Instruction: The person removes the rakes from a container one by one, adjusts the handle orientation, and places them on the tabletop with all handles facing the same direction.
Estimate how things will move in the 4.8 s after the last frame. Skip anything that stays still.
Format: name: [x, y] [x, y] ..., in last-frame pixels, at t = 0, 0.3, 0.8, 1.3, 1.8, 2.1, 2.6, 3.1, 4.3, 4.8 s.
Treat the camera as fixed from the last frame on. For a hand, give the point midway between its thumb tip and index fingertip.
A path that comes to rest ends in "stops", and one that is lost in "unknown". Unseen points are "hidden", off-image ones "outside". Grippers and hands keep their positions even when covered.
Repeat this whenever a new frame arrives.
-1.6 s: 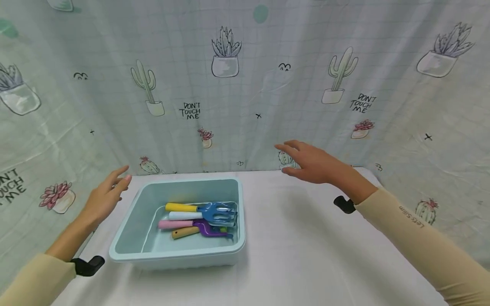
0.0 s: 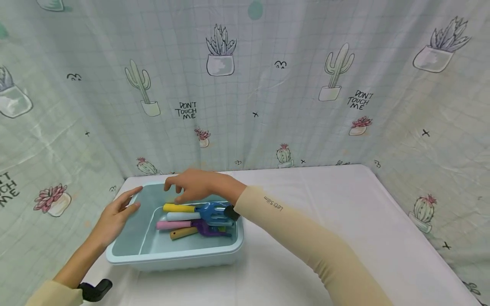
blue rake with yellow handle: [198, 209] [198, 209] [198, 209] [195, 208] [195, 209] [194, 208] [188, 204] [184, 196] [240, 172] [267, 171]
right hand: [167, 199] [173, 206] [177, 211] [178, 209] [178, 208] [177, 208] [170, 205] [167, 199] [224, 173] [251, 172]

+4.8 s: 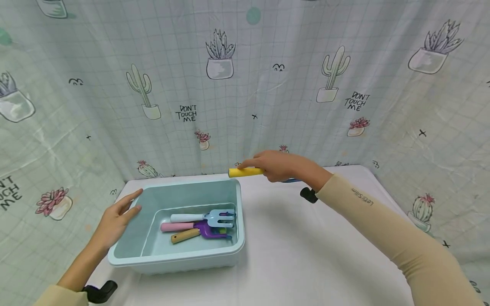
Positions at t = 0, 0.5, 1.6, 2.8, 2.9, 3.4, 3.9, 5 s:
blue rake with yellow handle: [266, 172] [280, 176] [282, 191] stops
right hand: [251, 173] [265, 176] [271, 191] [271, 192] [271, 193] [272, 193] [272, 190] [221, 176]

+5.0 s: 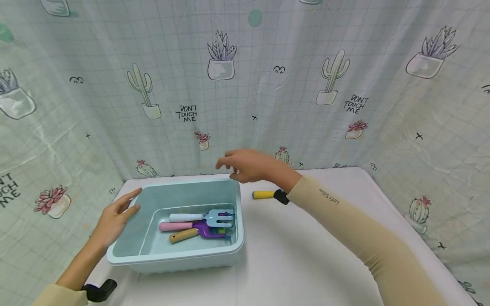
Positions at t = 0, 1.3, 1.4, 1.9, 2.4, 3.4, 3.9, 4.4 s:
right hand: [221, 176] [174, 204] [173, 205] [174, 211] [177, 215] [183, 219] [177, 218] [173, 213]

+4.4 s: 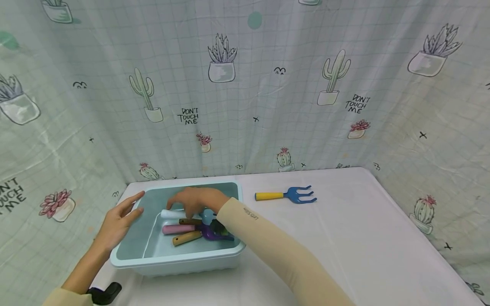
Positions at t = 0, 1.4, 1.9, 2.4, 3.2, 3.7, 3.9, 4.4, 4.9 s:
light blue plastic rake: [197, 215] hidden [208, 180] [230, 178] [252, 178] [262, 181] [266, 183] [276, 190] [280, 194]

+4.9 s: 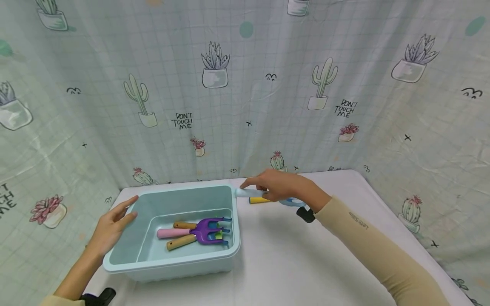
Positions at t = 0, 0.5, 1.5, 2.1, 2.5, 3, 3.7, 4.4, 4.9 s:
light blue plastic rake: [273, 196] [282, 202] [288, 222] stops
right hand: [251, 194] [260, 201] [269, 222] [269, 226] [269, 227] [269, 226] [270, 226] [266, 217] [250, 200]

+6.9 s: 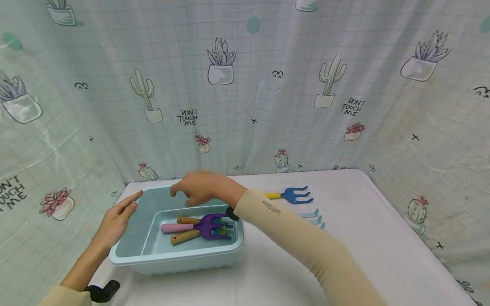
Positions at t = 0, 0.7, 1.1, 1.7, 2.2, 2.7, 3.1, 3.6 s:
right hand: [176, 204] [170, 217] [178, 225] [186, 229] [184, 229] [184, 227] [182, 226] [179, 222]

